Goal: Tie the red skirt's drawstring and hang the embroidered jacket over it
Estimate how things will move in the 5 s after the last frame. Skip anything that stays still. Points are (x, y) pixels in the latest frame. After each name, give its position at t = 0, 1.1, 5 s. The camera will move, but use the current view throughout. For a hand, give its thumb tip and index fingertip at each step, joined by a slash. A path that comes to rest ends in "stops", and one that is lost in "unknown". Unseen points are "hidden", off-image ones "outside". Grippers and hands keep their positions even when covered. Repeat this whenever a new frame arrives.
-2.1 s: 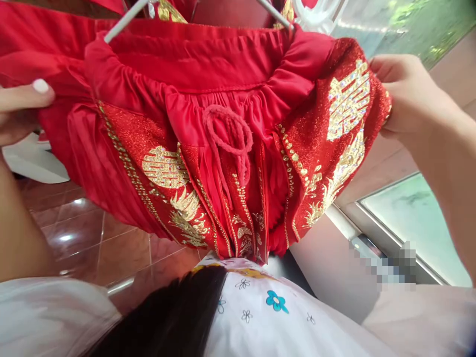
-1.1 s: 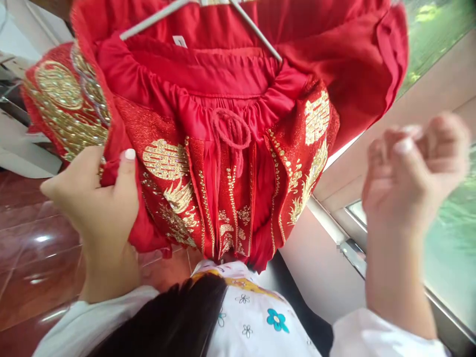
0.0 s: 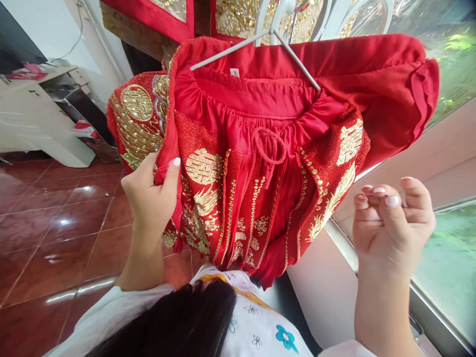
red jacket with gold embroidery: (238, 79) (229, 128) (247, 164)
right hand: (381, 197)/(405, 181) (354, 162)/(371, 181) (371, 176)/(361, 172)

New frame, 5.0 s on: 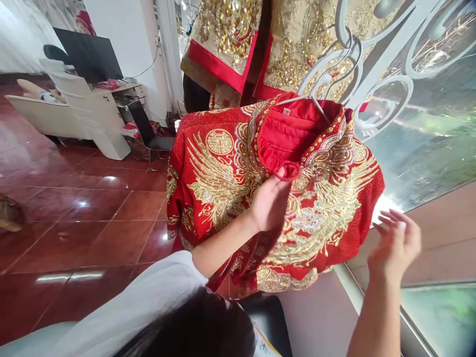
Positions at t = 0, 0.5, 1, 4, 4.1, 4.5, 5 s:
red jacket with gold embroidery: (271, 188) (275, 198) (273, 198) (270, 172) (264, 172) (262, 174) (274, 178)
right hand: (393, 223)/(382, 217) (358, 232)/(357, 248) unknown

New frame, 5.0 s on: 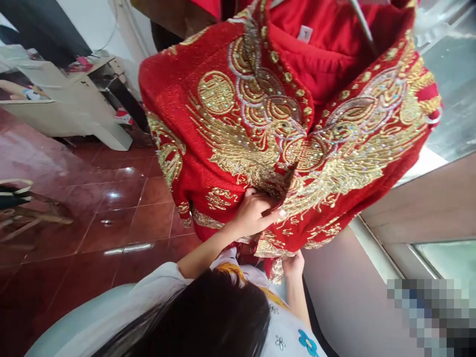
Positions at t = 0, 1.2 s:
red jacket with gold embroidery: (279, 144) (259, 146)
right hand: (295, 245)/(290, 243) (334, 192)/(411, 144)

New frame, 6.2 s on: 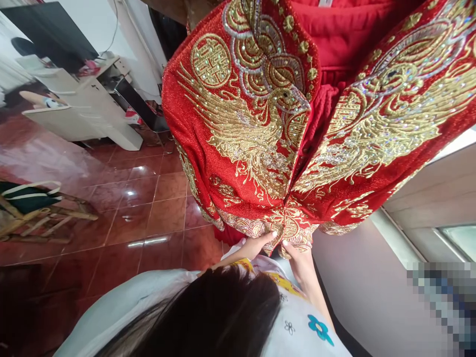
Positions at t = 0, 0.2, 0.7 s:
left hand: (275, 232)/(276, 228) (277, 228)/(276, 222) (280, 225)/(276, 217)

